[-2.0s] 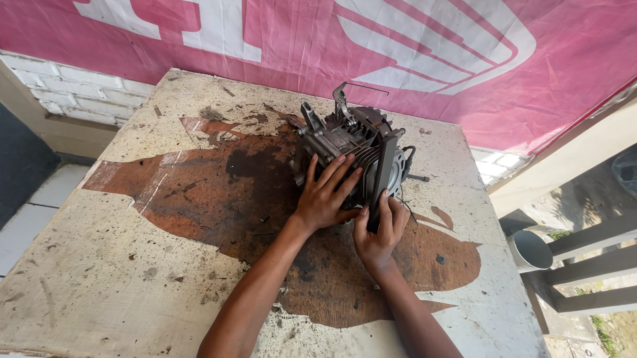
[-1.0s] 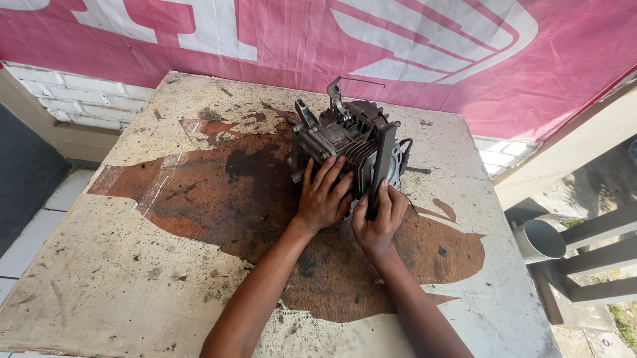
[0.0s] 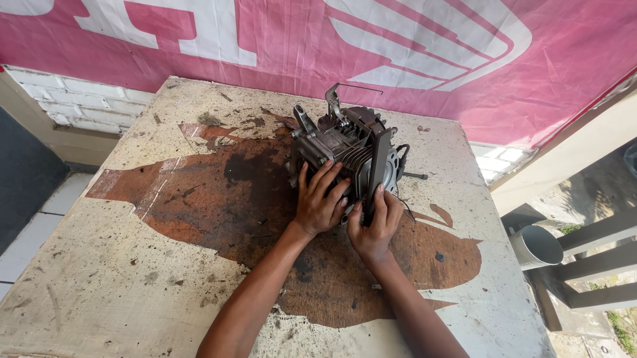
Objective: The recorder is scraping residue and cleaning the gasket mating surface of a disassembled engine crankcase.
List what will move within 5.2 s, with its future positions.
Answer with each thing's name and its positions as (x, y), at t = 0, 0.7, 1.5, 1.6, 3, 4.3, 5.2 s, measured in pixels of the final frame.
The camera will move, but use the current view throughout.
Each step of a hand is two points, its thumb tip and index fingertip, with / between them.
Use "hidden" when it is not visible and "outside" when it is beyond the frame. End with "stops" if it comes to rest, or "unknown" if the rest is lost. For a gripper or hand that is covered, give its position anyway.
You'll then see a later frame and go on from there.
long flat dark metal file: (376, 176) (375, 178) (372, 171) (369, 175) (371, 164) (372, 168) (373, 177)
left hand: (345, 197)/(351, 178) (345, 184)/(338, 189) (343, 183)/(336, 172) (339, 177)/(339, 154) (343, 182)/(348, 155) stops
right hand: (361, 200)/(379, 182) (360, 203)/(379, 183) (361, 196)/(377, 177) (359, 200)/(374, 181) (363, 190)/(372, 171) (359, 193)/(372, 175) (363, 202)/(374, 184)

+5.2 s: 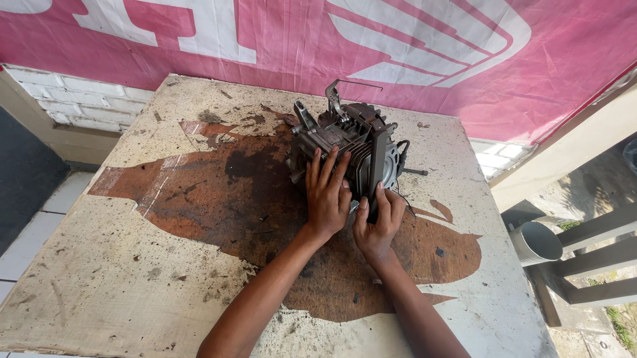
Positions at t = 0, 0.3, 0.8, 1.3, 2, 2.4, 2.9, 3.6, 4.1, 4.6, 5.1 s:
long flat dark metal file: (376, 173) (377, 174) (373, 171) (365, 161) (361, 168) (381, 179) (375, 181) (402, 179) (408, 174) (402, 178) (376, 177)
right hand: (366, 198)/(378, 180) (368, 199)/(380, 181) (363, 195)/(376, 177) (358, 196)/(366, 171) (358, 199)/(366, 174) (363, 207)/(380, 184) (356, 207)/(377, 184) (378, 200)/(410, 183) (389, 197)/(414, 178) (383, 203)/(408, 183) (365, 204)/(382, 180)

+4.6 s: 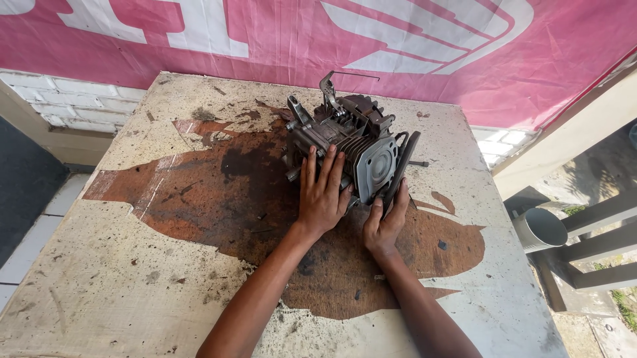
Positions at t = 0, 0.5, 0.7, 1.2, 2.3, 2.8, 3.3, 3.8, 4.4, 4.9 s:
long flat dark metal file: (399, 173) (372, 173) (374, 179) (367, 178) (364, 171) (366, 171) (366, 177) (366, 176) (364, 180) (369, 181)
right hand: (381, 200)/(406, 179) (361, 202)/(378, 176) (363, 203)/(379, 183) (361, 207)/(377, 185) (353, 201)/(369, 179) (357, 200)/(371, 178) (356, 210)/(371, 187) (346, 215)/(372, 184) (349, 220)/(372, 189) (341, 222)/(373, 196)

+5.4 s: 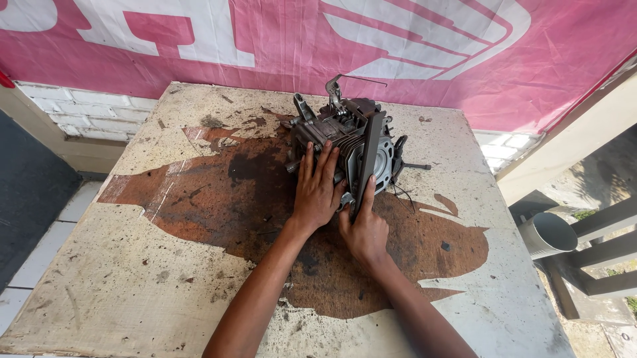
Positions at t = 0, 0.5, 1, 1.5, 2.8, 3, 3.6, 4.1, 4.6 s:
long flat dark metal file: (367, 163) (368, 163) (371, 167) (373, 161) (373, 163) (375, 164) (371, 172) (368, 178) (370, 173)
right hand: (346, 207)/(376, 177) (345, 208)/(377, 178) (345, 211)/(376, 184) (345, 208)/(379, 179) (343, 212)/(378, 183) (344, 212)/(378, 183) (350, 218)/(374, 188) (345, 221)/(373, 194) (345, 223)/(374, 192)

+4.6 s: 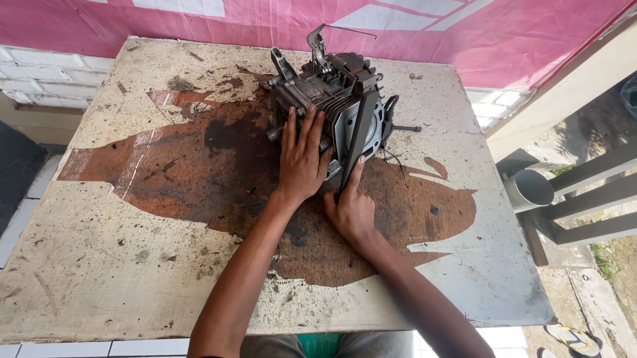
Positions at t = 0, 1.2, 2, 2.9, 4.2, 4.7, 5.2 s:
long flat dark metal file: (358, 139) (366, 130) (393, 128) (361, 130) (358, 120) (359, 149) (359, 132)
right hand: (332, 192)/(362, 159) (332, 180)/(368, 149) (353, 173)/(394, 144) (336, 179)/(364, 153) (339, 176)/(366, 140) (332, 187)/(359, 163) (335, 184)/(362, 152)

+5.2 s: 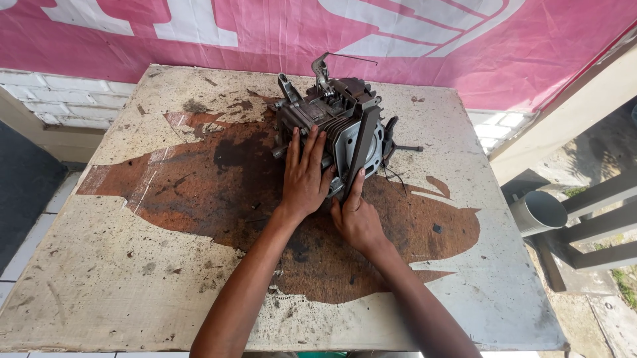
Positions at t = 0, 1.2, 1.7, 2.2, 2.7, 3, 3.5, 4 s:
long flat dark metal file: (360, 152) (359, 172) (357, 168) (360, 162) (359, 156) (353, 164) stops
right hand: (337, 202)/(363, 171) (339, 212)/(361, 184) (340, 214)/(360, 182) (337, 210)/(359, 178) (337, 213)/(360, 174) (343, 223)/(359, 177) (343, 223)/(359, 180) (346, 231)/(361, 182)

